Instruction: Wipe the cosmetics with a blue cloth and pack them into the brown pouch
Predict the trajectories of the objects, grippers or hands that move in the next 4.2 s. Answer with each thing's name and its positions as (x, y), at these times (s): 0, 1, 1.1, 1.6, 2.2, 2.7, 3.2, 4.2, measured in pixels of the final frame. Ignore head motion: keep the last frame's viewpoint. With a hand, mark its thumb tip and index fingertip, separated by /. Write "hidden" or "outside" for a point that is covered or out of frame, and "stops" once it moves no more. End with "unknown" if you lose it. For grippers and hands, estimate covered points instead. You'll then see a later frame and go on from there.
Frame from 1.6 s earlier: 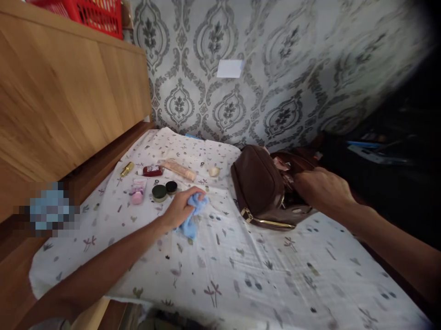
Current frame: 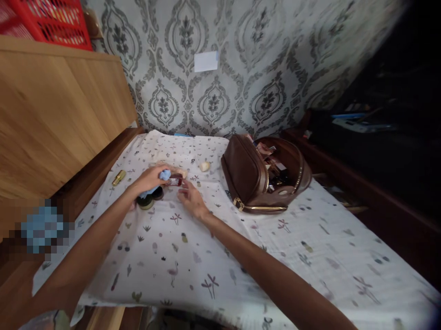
blue cloth: (157, 183) (185, 200) (184, 197) (207, 222) (194, 202) (196, 208) (195, 211) (190, 210)
dark red bottle with white cap: (175, 181) (203, 208) (202, 207) (202, 208) (198, 221) (197, 220) stops
left hand: (169, 181)/(171, 175) (191, 199)/(190, 183) (186, 193)/(187, 184) (210, 212)/(213, 216) (193, 199)/(197, 199) (196, 204)/(202, 205) (196, 207)/(202, 209) (195, 205)/(198, 209)
right hand: (176, 194)/(178, 180) (204, 215)/(205, 202) (204, 216)/(205, 203) (206, 217)/(207, 209) (197, 227)/(196, 209) (210, 218)/(202, 193) (204, 224)/(200, 201) (206, 227)/(203, 213)

